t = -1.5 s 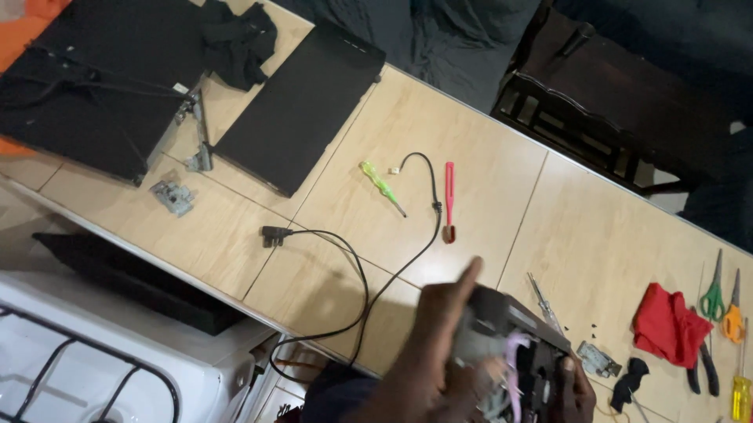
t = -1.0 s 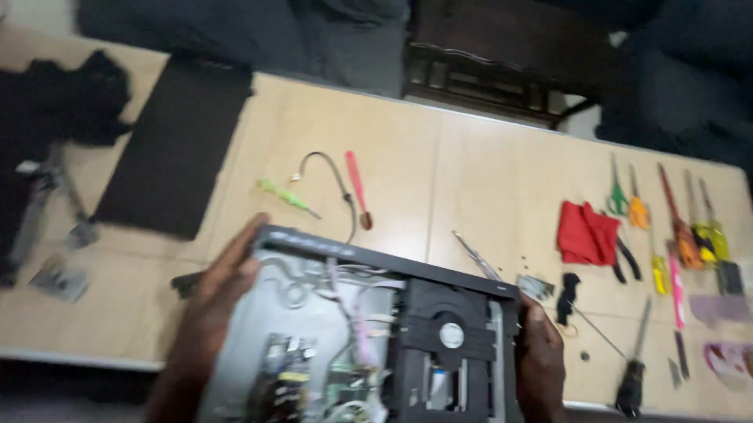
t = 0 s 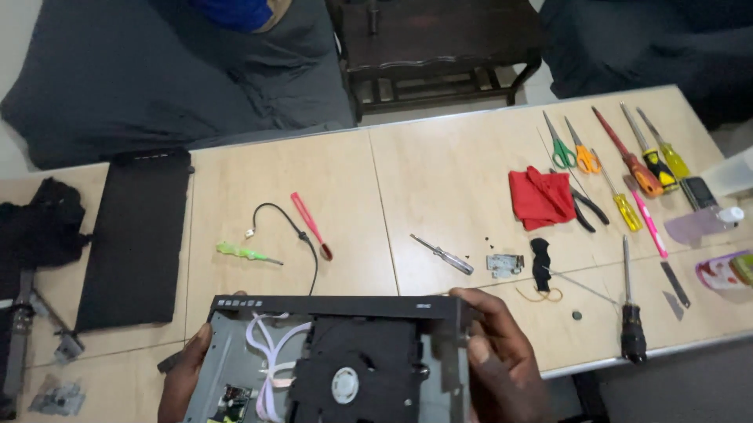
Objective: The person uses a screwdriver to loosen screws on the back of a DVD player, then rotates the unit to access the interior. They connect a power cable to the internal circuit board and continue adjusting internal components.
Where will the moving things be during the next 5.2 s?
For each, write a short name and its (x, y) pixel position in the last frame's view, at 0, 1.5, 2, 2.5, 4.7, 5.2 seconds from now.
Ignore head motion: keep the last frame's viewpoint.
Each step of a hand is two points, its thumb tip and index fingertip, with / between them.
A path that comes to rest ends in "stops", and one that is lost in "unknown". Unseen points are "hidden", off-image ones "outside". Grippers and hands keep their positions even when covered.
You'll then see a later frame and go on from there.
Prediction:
open DVD player: (329, 370) (344, 363) (350, 344) (340, 354) (374, 336) (366, 348)
left hand: (209, 325)/(224, 323) (239, 342)/(273, 315) unknown
right hand: (476, 337)/(458, 292) (465, 331)/(446, 300) (432, 326)/(414, 276) (456, 280)/(438, 252) unknown

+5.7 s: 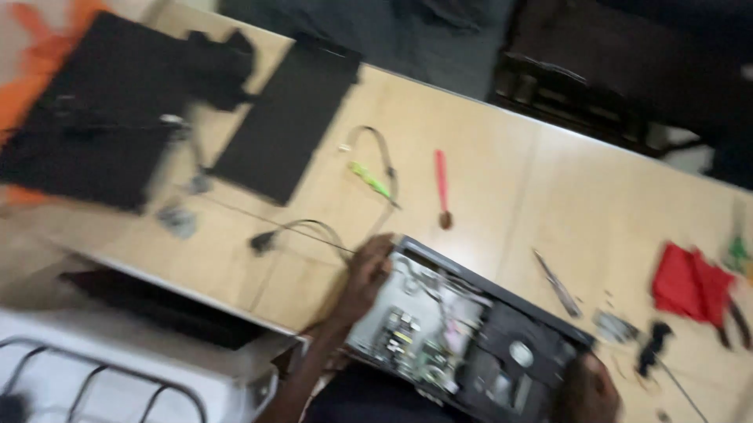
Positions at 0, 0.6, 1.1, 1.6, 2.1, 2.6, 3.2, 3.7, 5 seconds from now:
open DVD player: (465, 338) (440, 312) (449, 311) (453, 312) (454, 309) (459, 304) (464, 300) (471, 308) (443, 319)
left hand: (391, 263)/(398, 250) (371, 244)/(377, 225) (365, 245)/(367, 230) (377, 245)/(372, 229) (369, 288)/(356, 256) (355, 278)/(362, 266) (334, 230)/(356, 283) (327, 224)/(338, 283) (347, 304)/(334, 300)

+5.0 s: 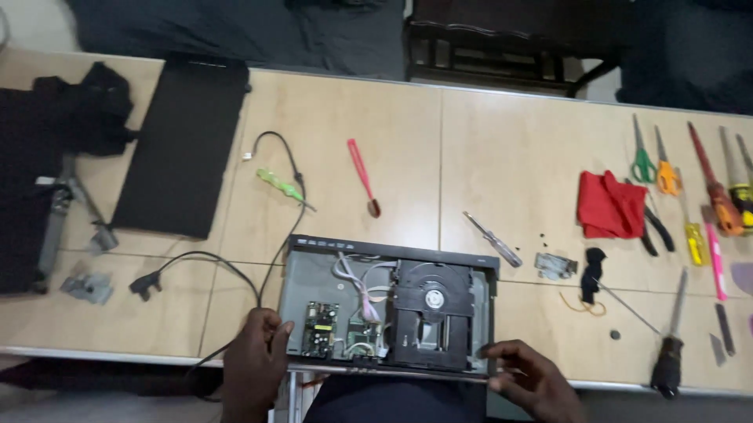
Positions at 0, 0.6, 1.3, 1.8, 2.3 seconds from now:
open DVD player: (388, 308) (397, 307) (412, 304) (418, 304) (418, 304)
left hand: (288, 323)/(275, 323) (293, 297)/(301, 288) (297, 293)/(302, 309) (300, 297)/(298, 281) (351, 330)/(341, 301)
right hand: (488, 377)/(487, 355) (493, 320)/(493, 321) (507, 318)/(509, 319) stops

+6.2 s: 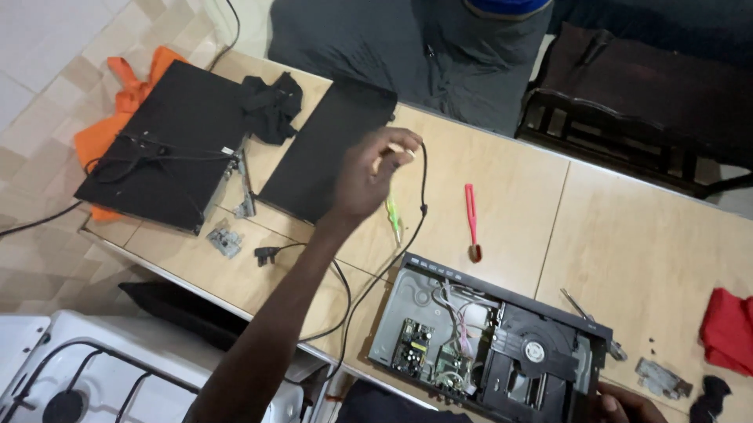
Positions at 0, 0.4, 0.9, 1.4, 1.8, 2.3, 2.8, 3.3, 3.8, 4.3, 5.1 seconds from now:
black power cable with plug: (386, 270) (409, 334) (404, 351) (411, 371) (413, 375) (417, 360) (386, 368) (381, 370) (398, 364) (397, 356) (394, 351)
left hand: (408, 154)/(414, 150) (389, 199)/(403, 189) (413, 327)/(421, 314) (388, 318)/(410, 320) (393, 325)/(419, 295) (423, 342)/(433, 319) (391, 342)/(391, 318) (371, 340)/(369, 310) (363, 390)/(363, 384) (380, 391)/(376, 394) (381, 385)/(377, 385)
right hand: (605, 401)/(600, 390) (581, 373)/(574, 365) (404, 366)/(403, 334) (408, 362)/(393, 352) (424, 350)/(402, 352) (406, 373)/(391, 383) (433, 361)/(418, 349) (385, 371)/(382, 381) (428, 334)/(418, 343) (415, 330)/(410, 336) (406, 317)/(402, 322)

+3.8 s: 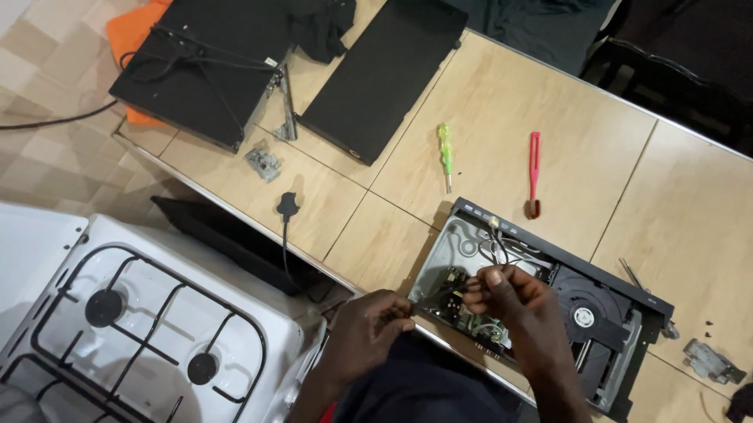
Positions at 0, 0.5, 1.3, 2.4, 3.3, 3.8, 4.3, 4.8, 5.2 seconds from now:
black power cable with plug: (441, 303) (437, 296) (435, 291) (421, 305) (420, 306) (422, 311) (408, 311) stops
left hand: (409, 323)/(409, 316) (422, 326)/(416, 329) (422, 320)/(418, 320) (422, 322)/(419, 317) (413, 319)/(413, 311) (416, 324)/(419, 318) (397, 312)/(408, 313) stops
right hand: (487, 276)/(472, 284) (470, 271)/(462, 277) (462, 257)/(454, 262) (423, 313)/(424, 297) (423, 303)/(427, 289) (427, 311)/(433, 302) (410, 306)/(421, 295) stops

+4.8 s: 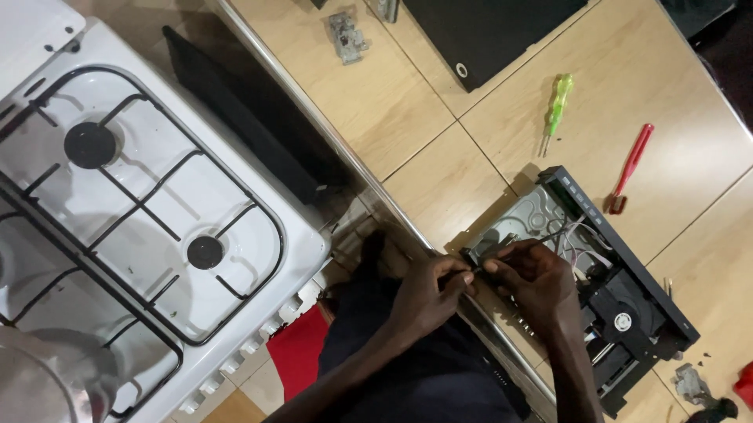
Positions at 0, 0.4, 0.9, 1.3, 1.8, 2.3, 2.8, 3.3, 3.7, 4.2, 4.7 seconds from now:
black power cable with plug: (479, 269) (484, 268) (482, 268) (478, 269) (483, 270) (484, 272) (480, 268) (483, 269) (478, 270) (485, 270) (495, 271)
left hand: (471, 268)/(474, 270) (472, 269)/(481, 276) (477, 268)/(477, 266) (468, 269)/(475, 269) (475, 271)/(478, 266) (474, 284)/(480, 274) (472, 269)/(471, 267) (480, 280)/(467, 266) (471, 280)/(474, 284) (471, 279)/(476, 291) (486, 276)/(483, 288)
right hand: (485, 264)/(497, 257) (489, 263)/(501, 256) (486, 261)/(501, 256) (490, 262)/(499, 256) (497, 259)/(502, 254) (497, 259)/(498, 259) (485, 255)/(493, 250) (496, 260)/(510, 247) (529, 275)/(539, 260) (519, 281)/(524, 269) (517, 279)/(521, 268)

